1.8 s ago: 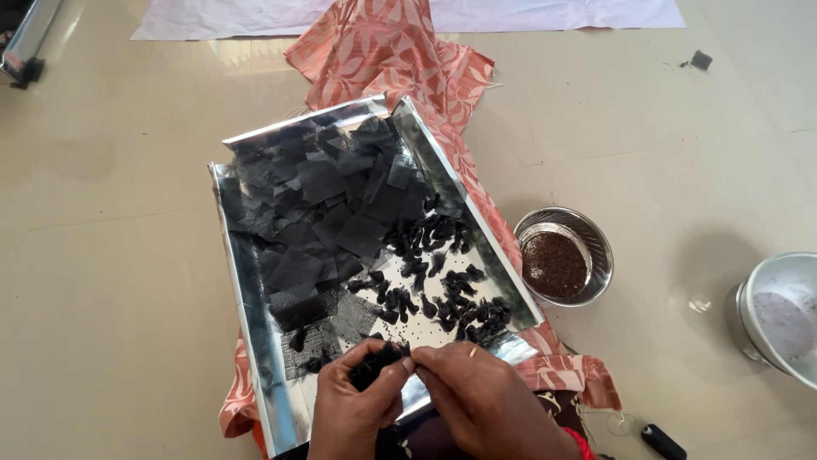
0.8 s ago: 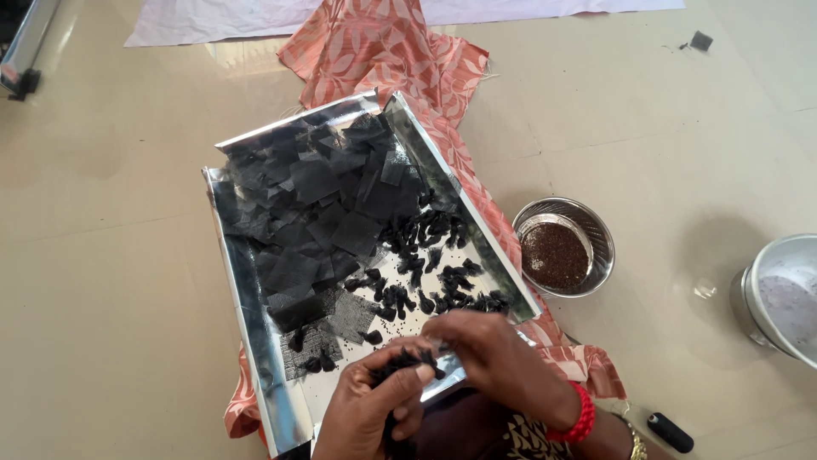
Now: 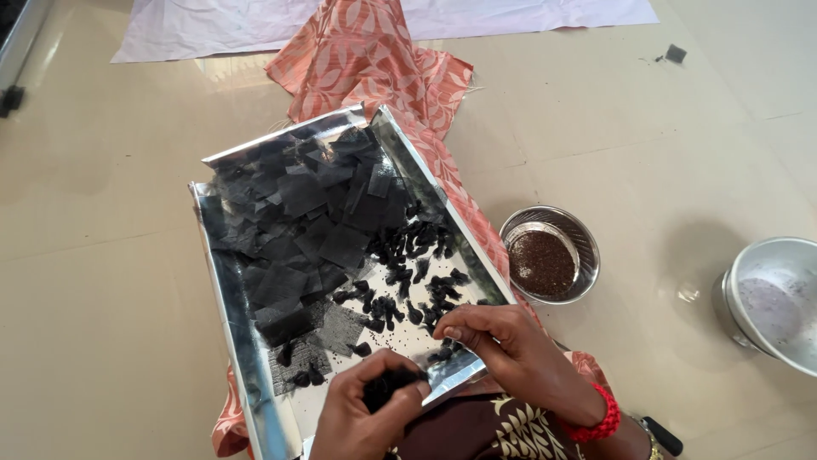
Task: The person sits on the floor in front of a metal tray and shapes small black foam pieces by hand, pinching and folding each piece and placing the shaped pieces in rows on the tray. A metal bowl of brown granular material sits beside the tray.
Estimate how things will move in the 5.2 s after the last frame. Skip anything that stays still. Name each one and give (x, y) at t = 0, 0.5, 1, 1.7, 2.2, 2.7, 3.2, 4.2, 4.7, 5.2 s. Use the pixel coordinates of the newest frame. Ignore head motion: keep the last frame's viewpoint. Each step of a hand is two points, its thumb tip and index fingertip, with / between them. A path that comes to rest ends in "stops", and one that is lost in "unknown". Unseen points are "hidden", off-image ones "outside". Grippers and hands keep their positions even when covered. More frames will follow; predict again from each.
black fabric garland bunch: (387, 387) (382, 373) (379, 363) (367, 359) (344, 364) (373, 368) (378, 374) (345, 391) (455, 446) (448, 442)
left hand: (419, 389)/(416, 389) (407, 373)/(407, 365) (403, 361)/(398, 359) (384, 350)/(399, 349) (364, 358)/(373, 360) (397, 366)/(401, 361) (407, 369)/(409, 358) (385, 390)/(376, 381) (461, 454)/(471, 444) (469, 447)/(467, 436)
right hand: (453, 331)/(443, 333) (435, 402)/(421, 400) (464, 349)/(454, 360) (435, 385)/(392, 370) (611, 315)/(601, 319) (445, 384)/(419, 353) (432, 361)/(392, 316) (593, 369)/(586, 359) (519, 333)/(507, 292) (394, 324)/(406, 320)

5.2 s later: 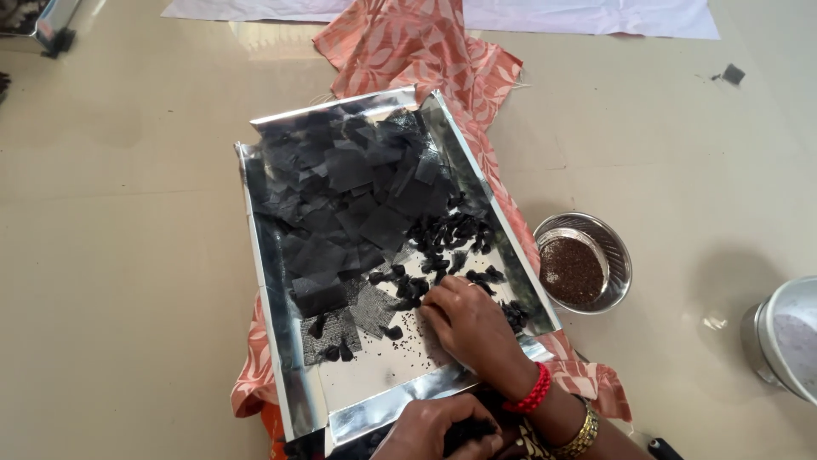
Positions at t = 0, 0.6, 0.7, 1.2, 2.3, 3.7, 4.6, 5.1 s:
black fabric garland bunch: (467, 434) (435, 408) (436, 409) (443, 411) (375, 351) (392, 350) (376, 336) (364, 366)
left hand: (490, 442)/(487, 431) (469, 417)/(462, 417) (469, 417)/(462, 418) (475, 425)/(467, 420) (407, 343)/(403, 341) (417, 354)/(421, 347) (397, 330)/(409, 333) (401, 370)/(401, 359)
right hand: (422, 311)/(433, 309) (436, 320)/(426, 316) (455, 309)/(444, 307) (429, 308)/(438, 303) (434, 358)/(422, 338) (436, 389)/(417, 393) (442, 362)/(411, 333) (615, 350)/(616, 344)

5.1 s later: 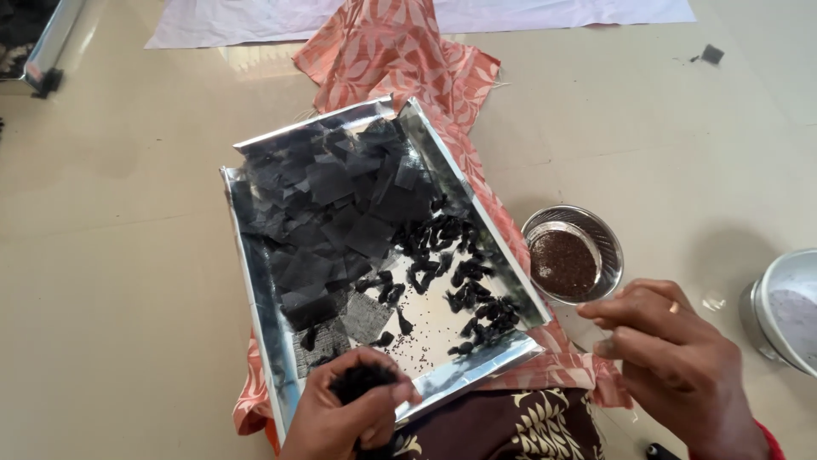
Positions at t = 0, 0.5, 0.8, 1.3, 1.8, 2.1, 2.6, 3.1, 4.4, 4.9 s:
black fabric garland bunch: (361, 381) (383, 372) (387, 374) (380, 360) (368, 382) (429, 422) (423, 404) (375, 363) (382, 359) (397, 369)
small folded black piece: hidden hidden hidden hidden hidden hidden (417, 302) (407, 332) hidden hidden
left hand: (398, 382)/(399, 370) (418, 372)/(407, 369) (417, 373)/(413, 367) (394, 354)/(408, 350) (410, 385)/(405, 377) (454, 433)/(451, 426) (447, 405)/(452, 402) (406, 351)/(411, 346) (408, 359)/(408, 353) (417, 370)/(421, 358)
right hand: (611, 345)/(610, 339) (444, 410)/(430, 394) (461, 340)/(436, 306) (432, 402)/(391, 363) (608, 358)/(603, 354) (533, 310)/(514, 291) (419, 297)/(421, 291) (428, 345)/(422, 339) (452, 326)/(437, 321) (440, 352)/(423, 344)

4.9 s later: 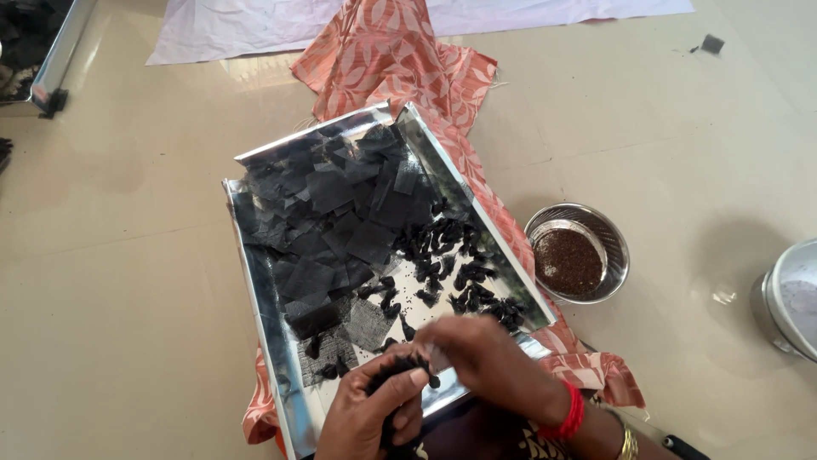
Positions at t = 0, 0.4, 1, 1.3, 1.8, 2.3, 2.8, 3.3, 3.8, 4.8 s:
black fabric garland bunch: (398, 372) (386, 376) (367, 366) (364, 386) (371, 376) (367, 369) (383, 393) (338, 388) (360, 404) hidden
left hand: (418, 372)/(422, 360) (412, 367)/(411, 362) (389, 364)/(398, 359) (390, 384)/(397, 378) (401, 373)/(395, 367) (394, 363)/(401, 363) (408, 387)/(417, 387) (364, 383)/(374, 381) (399, 411)/(395, 402) (486, 451)/(491, 453)
right hand: (441, 353)/(424, 346) (454, 349)/(438, 339) (506, 334)/(484, 316) (615, 321)/(604, 327) (447, 418)/(429, 416) (438, 376)/(397, 339) (514, 367)/(482, 370) (589, 365)/(611, 377) (648, 363)/(658, 367) (504, 304)/(490, 280)

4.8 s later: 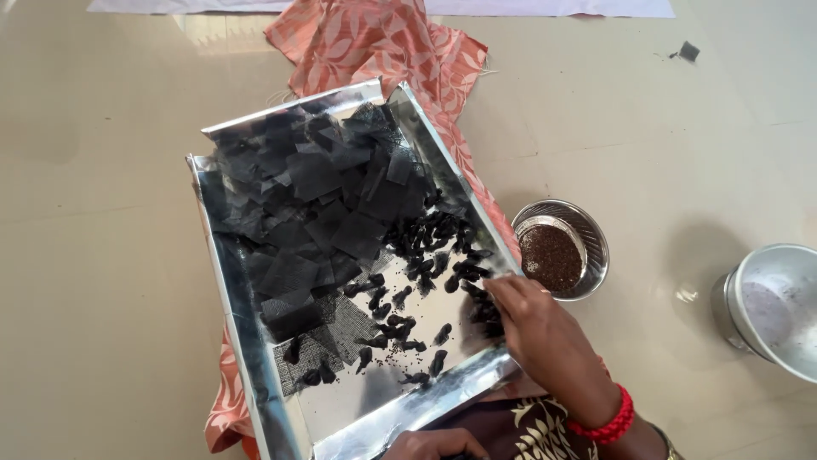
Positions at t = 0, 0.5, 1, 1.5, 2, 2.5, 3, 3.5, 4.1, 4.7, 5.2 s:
black fabric garland bunch: hidden hidden (451, 434) (440, 426) (381, 386) (382, 384) (387, 386) (382, 383) (389, 377) stops
rectangular metal tray: (355, 259) (350, 250) (346, 241) (355, 254) (369, 264) stops
small folded black piece: hidden hidden (450, 294) (434, 298) (425, 366) (427, 359) (430, 366) (421, 371) hidden hidden hidden
right hand: (503, 309)/(488, 283) (464, 290)/(465, 274) (465, 294)/(465, 295) (450, 304)/(449, 293) (442, 377)/(429, 365) (443, 385)/(435, 377) (449, 381)/(440, 374) (440, 394)/(425, 377) (443, 384)/(436, 373) (439, 384)/(432, 370) (452, 380)/(435, 363)

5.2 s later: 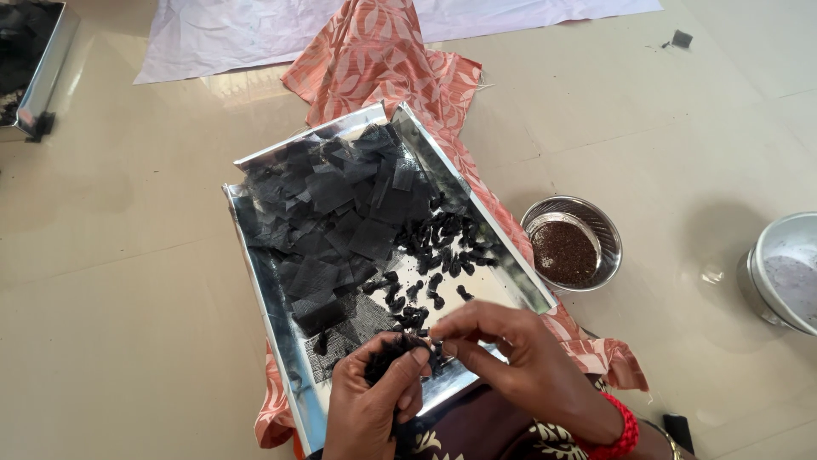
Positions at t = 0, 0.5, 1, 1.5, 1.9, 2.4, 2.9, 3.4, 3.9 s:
black fabric garland bunch: (393, 356) (387, 358) (393, 364) (405, 367) (396, 363) (383, 356) (385, 362) (369, 364) (393, 361)
left hand: (420, 352)/(420, 350) (412, 351)/(414, 347) (420, 361)/(424, 358) (423, 367)/(429, 362) (418, 361)/(416, 354) (397, 345)/(413, 337) (405, 358)/(415, 351) (388, 356)/(399, 353) (412, 359)/(421, 352)
right hand: (451, 350)/(435, 336) (457, 379)/(445, 392) (470, 327)/(454, 339) (470, 340)/(438, 331) (478, 324)/(451, 308) (439, 386)/(394, 377) (474, 369)/(425, 365) (605, 307)/(623, 319) (456, 388)/(417, 343)

